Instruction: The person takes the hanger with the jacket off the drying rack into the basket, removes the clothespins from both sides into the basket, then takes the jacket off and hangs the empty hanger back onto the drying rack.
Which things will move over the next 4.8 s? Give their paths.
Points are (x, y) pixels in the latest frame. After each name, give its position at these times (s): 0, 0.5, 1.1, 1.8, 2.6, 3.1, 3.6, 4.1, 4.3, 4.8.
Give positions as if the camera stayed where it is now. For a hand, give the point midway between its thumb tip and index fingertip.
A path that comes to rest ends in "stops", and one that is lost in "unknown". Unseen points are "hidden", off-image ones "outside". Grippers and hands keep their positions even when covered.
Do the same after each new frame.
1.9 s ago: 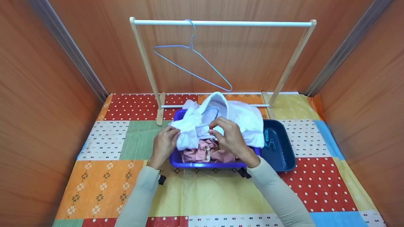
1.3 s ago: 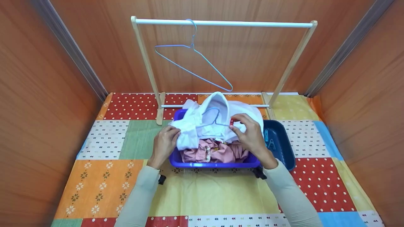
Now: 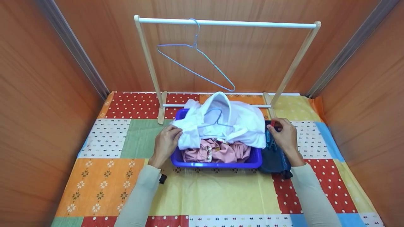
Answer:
red clothespin: (272, 124) (277, 129) (271, 139) (271, 139) (271, 139) (271, 139) (271, 139) (271, 139) (271, 139) hidden
right hand: (267, 123) (272, 128) (277, 128) (265, 122) (242, 123) (230, 127) (229, 128) (235, 129) (238, 130) (245, 131)

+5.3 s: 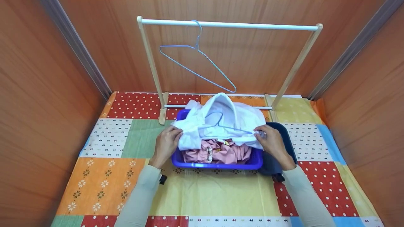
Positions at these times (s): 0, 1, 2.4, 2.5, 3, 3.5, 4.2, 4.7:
right hand: (252, 133) (262, 134) (264, 136) (264, 134) (259, 128) (252, 132) (253, 133) (254, 129)

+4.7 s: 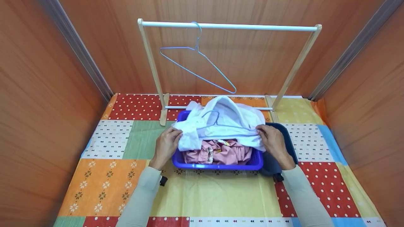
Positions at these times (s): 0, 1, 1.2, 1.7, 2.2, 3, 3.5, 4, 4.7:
blue wire hanger with notched shoulders: (216, 129) (218, 127) (223, 126) (231, 127) (239, 124) (254, 109) (266, 103) (275, 98) (288, 88)
right hand: (254, 130) (260, 124) (265, 123) (275, 122) (284, 121) (299, 118) (312, 115) (321, 113) (333, 109)

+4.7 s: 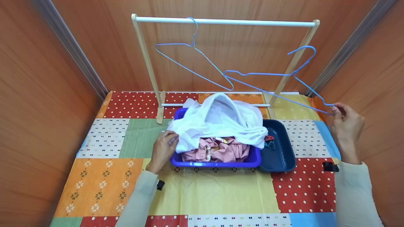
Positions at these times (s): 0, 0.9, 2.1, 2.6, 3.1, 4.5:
blue wire hanger with notched shoulders: (286, 84) (283, 71) (264, 53) (261, 49) (255, 49) (252, 60)
right hand: (331, 105) (328, 94) (309, 73) (306, 67) (298, 68) (291, 80)

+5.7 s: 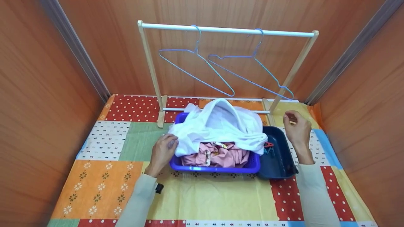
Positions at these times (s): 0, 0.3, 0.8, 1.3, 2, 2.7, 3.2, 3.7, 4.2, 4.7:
left hand: (175, 140) (170, 136) (165, 135) (166, 138) (184, 136) (213, 150) (214, 156) (185, 139) (166, 130) (169, 131)
right hand: (283, 114) (272, 123) (258, 133) (256, 135) (246, 131) (224, 144) (223, 151) (239, 137) (252, 126) (248, 120)

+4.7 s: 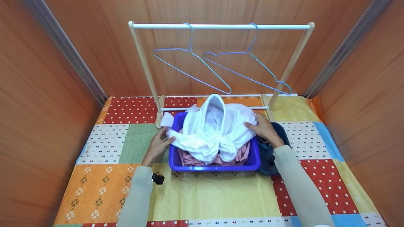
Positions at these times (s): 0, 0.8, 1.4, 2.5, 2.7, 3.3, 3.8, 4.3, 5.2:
left hand: (168, 132) (177, 122) (207, 130) (194, 137) (187, 135) (192, 139) (206, 141) (211, 152) (202, 128)
right hand: (247, 117) (248, 112) (233, 117) (228, 137) (235, 127) (235, 127) (223, 143) (222, 146) (228, 125)

